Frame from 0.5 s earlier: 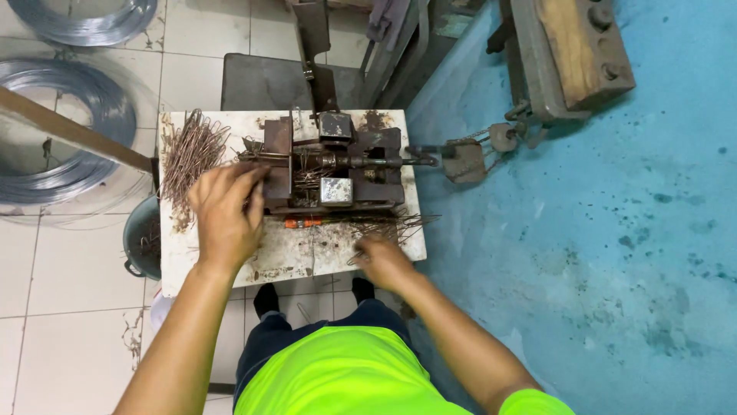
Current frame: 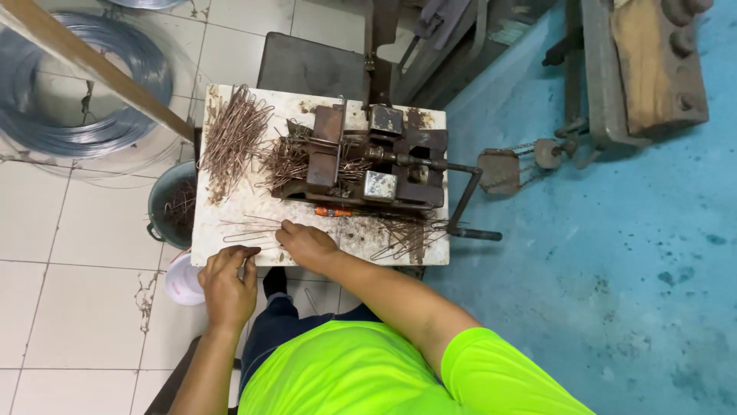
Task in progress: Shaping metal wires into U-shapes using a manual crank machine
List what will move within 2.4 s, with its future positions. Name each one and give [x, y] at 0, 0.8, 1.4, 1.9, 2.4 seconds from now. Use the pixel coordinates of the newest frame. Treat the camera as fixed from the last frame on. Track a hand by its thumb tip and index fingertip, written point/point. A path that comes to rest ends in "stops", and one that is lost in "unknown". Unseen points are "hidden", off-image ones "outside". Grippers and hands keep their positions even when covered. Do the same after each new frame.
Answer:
few U-shaped copper wires: [252, 232] [279, 232] [279, 232] [279, 232] hidden
thin copper wire piece: hidden [361, 217] [366, 171] [352, 144] hidden
left hand: [250, 260]/[257, 254] [360, 201]/[371, 203] [343, 180]/[347, 165] [352, 180]/[346, 148] [352, 165]/[346, 154]
right hand: [283, 247]/[283, 240] [365, 250]/[361, 234] [414, 201]/[414, 196] [389, 150]/[388, 149] [354, 188]/[350, 181]

